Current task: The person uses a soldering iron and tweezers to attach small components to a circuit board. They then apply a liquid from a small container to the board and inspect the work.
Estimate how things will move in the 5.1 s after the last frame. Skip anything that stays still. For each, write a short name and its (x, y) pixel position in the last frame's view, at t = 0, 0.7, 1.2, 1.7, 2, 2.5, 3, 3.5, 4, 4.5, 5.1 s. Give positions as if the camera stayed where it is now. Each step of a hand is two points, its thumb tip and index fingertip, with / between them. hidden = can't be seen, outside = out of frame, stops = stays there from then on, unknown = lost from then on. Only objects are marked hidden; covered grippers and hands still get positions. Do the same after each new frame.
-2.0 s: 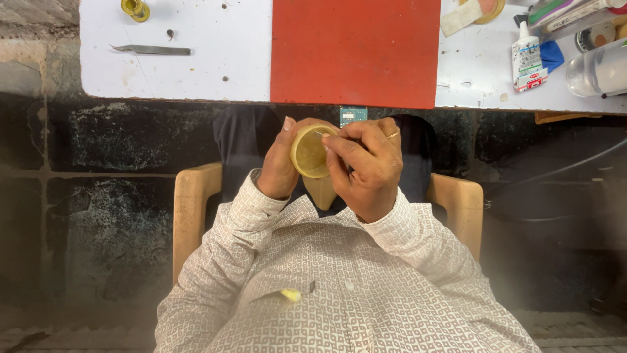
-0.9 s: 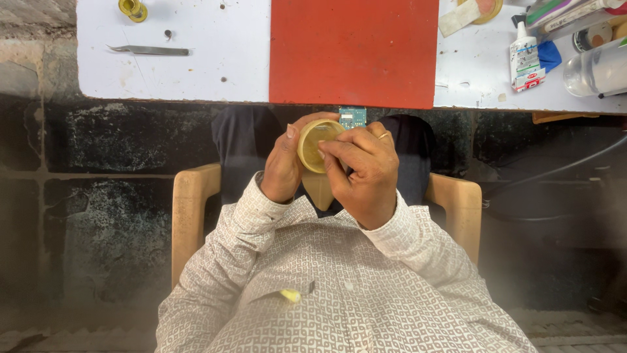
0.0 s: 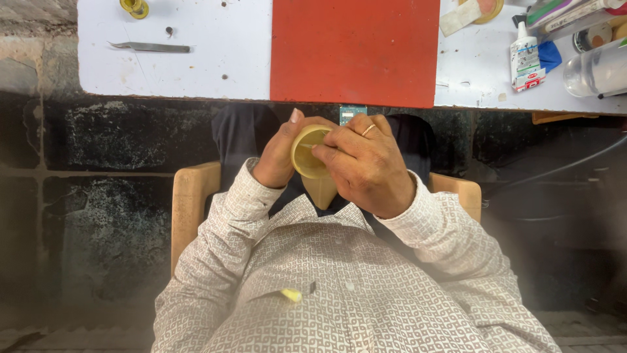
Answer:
round yellow flux jar: (313, 151) (316, 155) (322, 134) (328, 138) (330, 142) (332, 141) (332, 141) (330, 141) (331, 142) (325, 136) (323, 142)
thin metal blade: (309, 146) (313, 150) (341, 156) (344, 145) (343, 148) (342, 151) (338, 154) (342, 149) (331, 166) (339, 153) (335, 148)
left hand: (295, 111)/(339, 134) (310, 112)/(345, 139) (297, 115)/(332, 105) (309, 147)/(333, 107) (313, 152)/(337, 113) (313, 151)/(337, 115) (314, 151)/(336, 114) (312, 154)/(336, 114) (309, 159)/(335, 120) (304, 143)/(324, 114) (310, 140)/(322, 123)
right hand: (324, 156)/(316, 150) (330, 159)/(324, 150) (356, 155)/(358, 154) (357, 154)/(355, 148) (353, 157)/(349, 148) (350, 159)/(347, 151) (347, 161)/(346, 154) (350, 159)/(348, 151) (338, 176)/(337, 165) (347, 163)/(347, 154) (343, 157)/(341, 148)

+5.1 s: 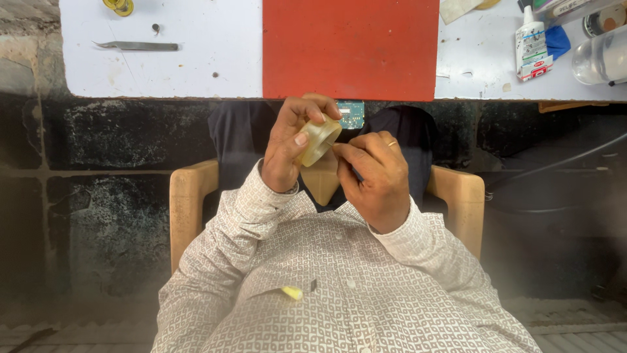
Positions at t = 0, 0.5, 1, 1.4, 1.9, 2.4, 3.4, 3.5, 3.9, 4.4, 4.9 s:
round yellow flux jar: (318, 140) (314, 145) (315, 150) (316, 146) (314, 146) (313, 149) (297, 132) (288, 125) (218, 62) (204, 45) (200, 44)
thin metal blade: (331, 146) hidden hidden hidden hidden hidden (333, 146) (342, 143) (377, 130) (367, 126) (361, 117)
left hand: (305, 139)/(317, 121) (300, 148)/(315, 128) (300, 155)/(318, 138) (306, 141)/(325, 126) (305, 142)/(323, 125) (303, 148)/(327, 131) (267, 108)/(300, 105) (259, 103)/(292, 99) (184, 41)/(208, 38) (172, 20)/(184, 28) (177, 19)/(176, 20)
right hand: (340, 154)/(337, 146) (331, 170)/(325, 159) (322, 178)/(318, 170) (339, 155)/(336, 145) (324, 164)/(320, 155) (323, 165)/(318, 157) (341, 159)/(343, 141) (348, 156)/(352, 139) (383, 136)/(387, 132) (376, 135)/(380, 128) (369, 121)/(372, 118)

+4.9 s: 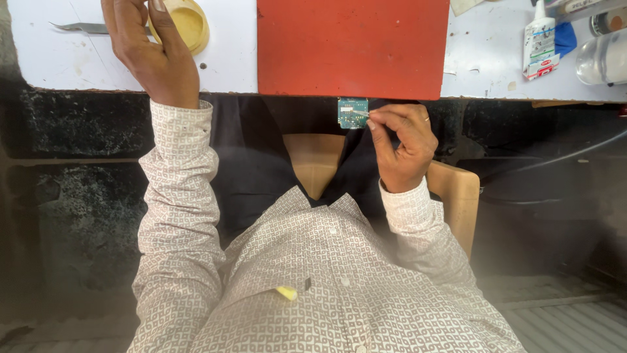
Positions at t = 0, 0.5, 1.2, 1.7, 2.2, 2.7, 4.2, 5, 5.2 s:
left hand: outside (159, 7)/(158, 0) (157, 10)/(160, 8) (157, 10)/(160, 7) stops

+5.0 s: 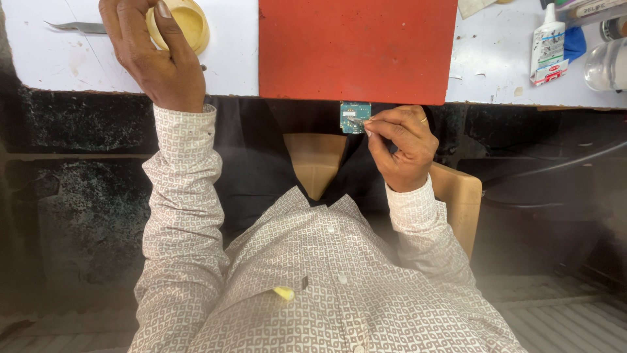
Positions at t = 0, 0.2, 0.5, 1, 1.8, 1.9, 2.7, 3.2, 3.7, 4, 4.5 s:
right hand: (375, 128)/(370, 126) (378, 126)/(373, 124) (375, 125)/(376, 120) (375, 123)/(375, 119) (368, 120)/(371, 116) (368, 121)/(372, 118) (361, 123)/(365, 122) (368, 123)/(365, 122) (373, 125)/(365, 120) stops

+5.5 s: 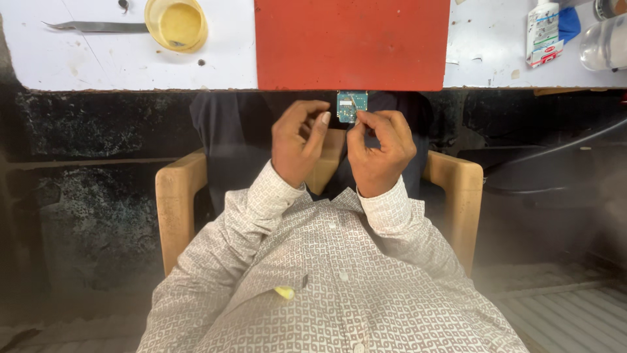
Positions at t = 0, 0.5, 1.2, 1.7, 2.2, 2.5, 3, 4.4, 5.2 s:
thin metal blade: (356, 111) (356, 105) (362, 103) (369, 103) (362, 107) (360, 106) (361, 107) (353, 97) (351, 96)
left hand: (324, 116)/(323, 107) (336, 116)/(342, 113) (340, 117)/(347, 116) (342, 116)/(349, 115) (345, 118)/(350, 117) (346, 118)/(351, 118) (347, 118)/(351, 117) (350, 124)/(349, 120) (354, 123)/(351, 125)
right hand: (361, 120)/(361, 112) (357, 114)/(365, 111) (366, 112)/(371, 108) (371, 113)/(377, 104) (366, 118)/(367, 109) (362, 118)/(364, 110) (365, 119)/(367, 111) (369, 87)/(361, 85) (370, 90)/(361, 84)

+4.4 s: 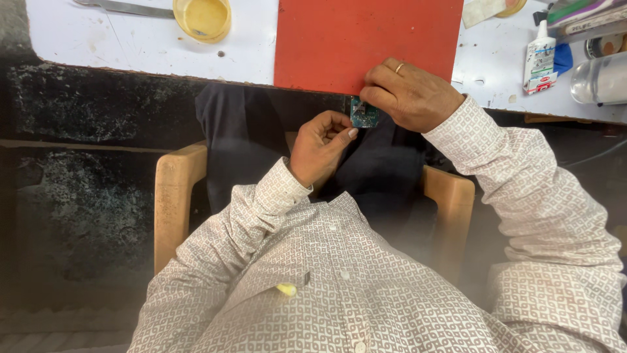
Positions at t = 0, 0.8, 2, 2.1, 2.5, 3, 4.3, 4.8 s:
thin metal blade: (361, 105) (359, 104) (343, 106) (342, 107) (344, 110) (346, 108) (370, 115) (374, 113)
small green circuit board: (364, 113) (364, 115) (349, 118) (348, 119) (348, 119) (348, 117) (362, 117) (364, 119)
left hand: (354, 131)/(353, 127) (357, 130)/(355, 132) (337, 130)/(333, 135) (337, 131)/(332, 136) (337, 131)/(333, 136) (340, 130)/(335, 135) (354, 134)/(350, 138) (356, 136)/(353, 139)
right hand: (376, 97)/(370, 94) (377, 99)/(370, 93) (351, 101)/(348, 97) (350, 103)/(347, 99) (353, 104)/(350, 100) (361, 110)/(356, 104) (384, 119)/(378, 117) (387, 117)/(384, 112)

